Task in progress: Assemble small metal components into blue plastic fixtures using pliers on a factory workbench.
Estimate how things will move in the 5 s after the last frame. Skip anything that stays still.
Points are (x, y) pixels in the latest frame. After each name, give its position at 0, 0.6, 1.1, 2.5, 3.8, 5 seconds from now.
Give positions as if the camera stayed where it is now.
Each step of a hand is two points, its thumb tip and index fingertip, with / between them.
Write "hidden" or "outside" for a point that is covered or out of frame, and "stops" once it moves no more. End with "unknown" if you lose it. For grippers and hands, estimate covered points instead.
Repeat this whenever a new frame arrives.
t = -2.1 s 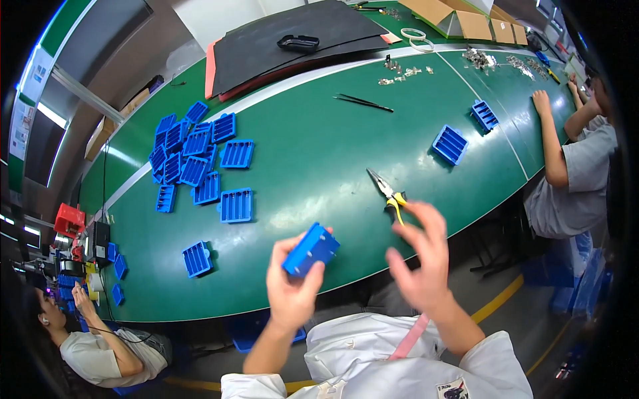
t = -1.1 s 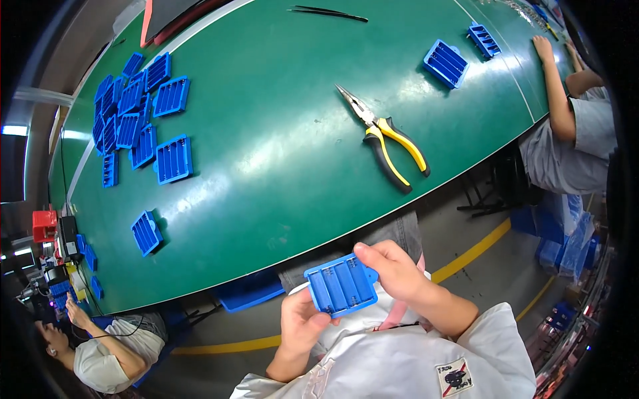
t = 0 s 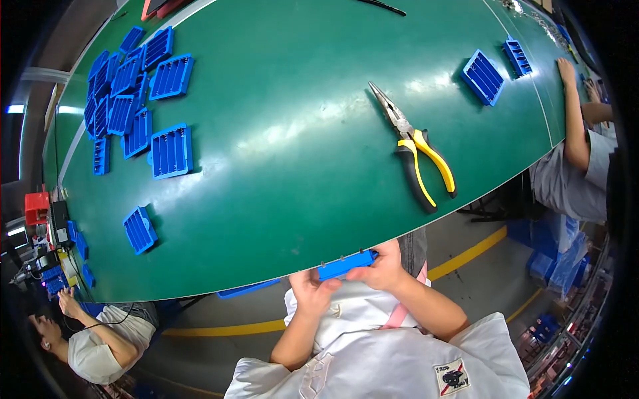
blue plastic battery holder: (345, 265) (344, 265) (347, 275) (348, 278) (332, 268) (337, 277)
left hand: (338, 286)/(321, 247) (333, 277)/(321, 244) (319, 295)/(329, 257) (335, 275)/(343, 279) (334, 278)/(301, 249) (307, 292)/(326, 254)
right hand: (347, 286)/(341, 249) (341, 281)/(340, 250) (348, 279)/(340, 267) (353, 266)/(352, 276) (332, 282)/(331, 247) (340, 276)/(329, 268)

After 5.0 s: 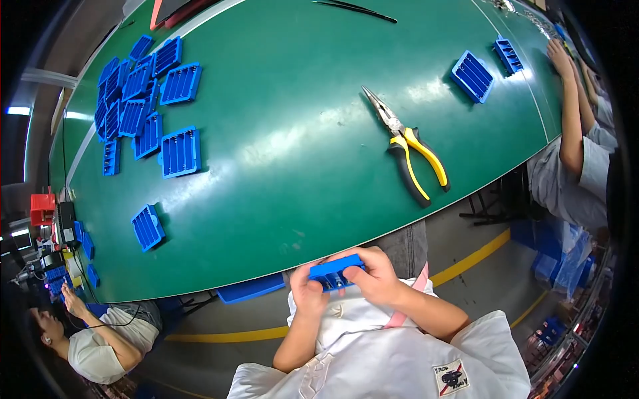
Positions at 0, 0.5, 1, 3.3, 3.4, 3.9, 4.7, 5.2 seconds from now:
yellow and black needle-nose pliers: (402, 138) (402, 138) (402, 138) (493, 223) (486, 236) (454, 237) (364, 232) (344, 233)
blue plastic battery holder: (336, 272) (343, 273) (349, 278) (109, 200) stops
blue plastic battery holder: (472, 76) (472, 76) (472, 76) (472, 76) (472, 76) (384, 107) (291, 161) (262, 165)
left hand: (307, 288)/(327, 253) (312, 276)/(336, 253) (320, 276)/(339, 258) (491, 53)/(456, 26) (487, 96)/(459, 52) (400, 125)/(402, 83) (294, 170)/(297, 138) (288, 174)/(283, 132)
right hand: (340, 272)/(329, 265) (347, 263)/(335, 259) (348, 268)/(338, 260) (482, 243)/(463, 222) (461, 252)/(452, 242) (434, 256)/(413, 266) (363, 243)/(350, 254) (347, 251)/(338, 254)

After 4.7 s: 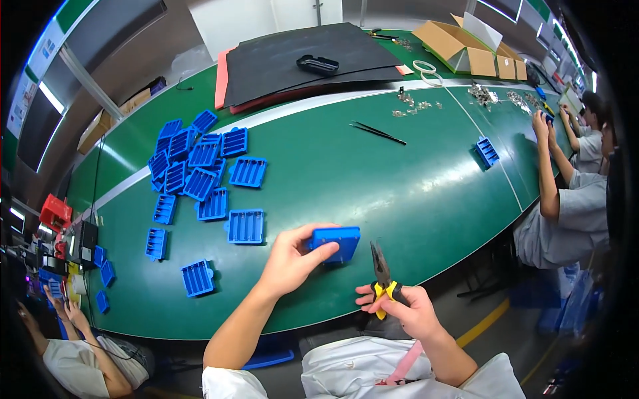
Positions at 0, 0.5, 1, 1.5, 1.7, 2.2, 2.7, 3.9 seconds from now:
yellow and black needle-nose pliers: (384, 287) (373, 288) (370, 288) (373, 291) (371, 290) (364, 296) (363, 293) (353, 306)
blue plastic battery holder: (334, 244) (322, 244) (322, 249) (323, 249) (319, 250) (323, 248) stops
right hand: (380, 301)/(371, 309) (369, 306)/(363, 309) (367, 301)/(363, 303) (369, 304)/(370, 311) (370, 306)/(369, 310) (362, 311)/(358, 312) (364, 310)/(363, 312) (350, 322)/(347, 319)

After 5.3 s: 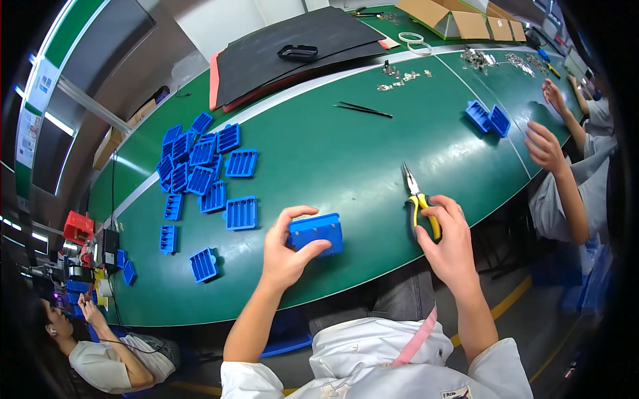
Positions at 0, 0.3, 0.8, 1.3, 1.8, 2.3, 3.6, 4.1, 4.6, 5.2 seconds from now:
blue plastic battery holder: (316, 234) (354, 287) (372, 312) (364, 305) (365, 305) (360, 316) (363, 314) (364, 313) (357, 312) (358, 305)
left hand: (327, 242)/(317, 214) (330, 266)/(354, 257) (365, 318)/(361, 304) (357, 315)/(347, 299) (360, 313)/(350, 296) (350, 327)/(353, 304) (352, 326)/(350, 314) (357, 312)/(357, 307) (373, 316)/(362, 307) (361, 322)/(339, 296)
right hand: (421, 233)/(428, 215) (379, 298)/(366, 282) (379, 320)/(379, 297) (368, 312)/(363, 285) (368, 311)/(366, 296) (362, 318)/(357, 310) (364, 310)/(362, 302) (368, 300)/(363, 302) (401, 309)/(383, 281) (356, 313)/(356, 292)

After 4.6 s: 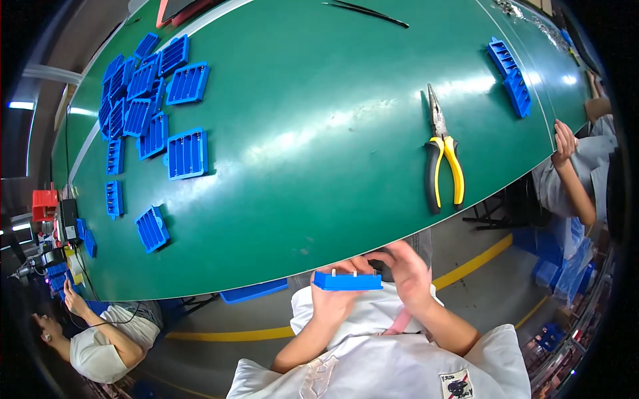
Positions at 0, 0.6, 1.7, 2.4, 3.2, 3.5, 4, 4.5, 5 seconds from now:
blue plastic battery holder: (347, 281) (347, 269) (350, 281) (355, 275) (356, 279) (356, 280) (356, 280) (360, 291) (365, 310)
left hand: (367, 288)/(353, 274) (350, 289)/(323, 253) (326, 297)/(334, 261) (335, 279)/(352, 271) (335, 286)/(349, 267) (334, 287)/(349, 269) (331, 287)/(346, 267) (336, 288)/(357, 278) (342, 292)/(350, 273)
right hand: (404, 287)/(380, 241) (346, 284)/(345, 253) (349, 284)/(342, 271) (356, 270)/(350, 269) (355, 276)/(350, 275) (355, 277)/(350, 274) (357, 275)/(349, 271) (362, 282)/(353, 277) (362, 296)/(361, 300)

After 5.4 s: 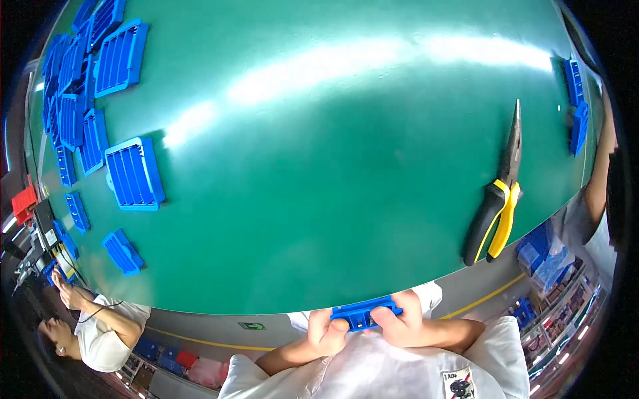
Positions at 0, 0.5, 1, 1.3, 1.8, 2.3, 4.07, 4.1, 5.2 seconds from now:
yellow and black needle-nose pliers: (507, 189) (507, 189) (507, 189) (495, 180) (458, 102) (461, 114) (419, 286) (421, 287) (420, 295)
blue plastic battery holder: (364, 313) (367, 316) (153, 276) (86, 187) (80, 212) stops
blue plastic battery holder: (579, 129) (579, 129) (579, 129) (579, 129) (579, 129) (570, 128) (266, 271) (275, 276) (313, 302)
left hand: (338, 327)/(358, 294) (336, 306)/(364, 297) (128, 291)/(138, 280) (77, 208)/(80, 199) (453, 212)/(513, 177) (548, 109)/(573, 115) (333, 206)/(331, 160) (335, 209)/(340, 170) (353, 225)/(386, 224)
right hand: (368, 310)/(360, 302) (367, 305)/(361, 307) (480, 255)/(487, 254) (429, 213)/(482, 188) (428, 137)/(461, 107) (445, 143)/(460, 110) (401, 286)/(395, 272) (401, 287)/(395, 273) (402, 289)/(396, 287)

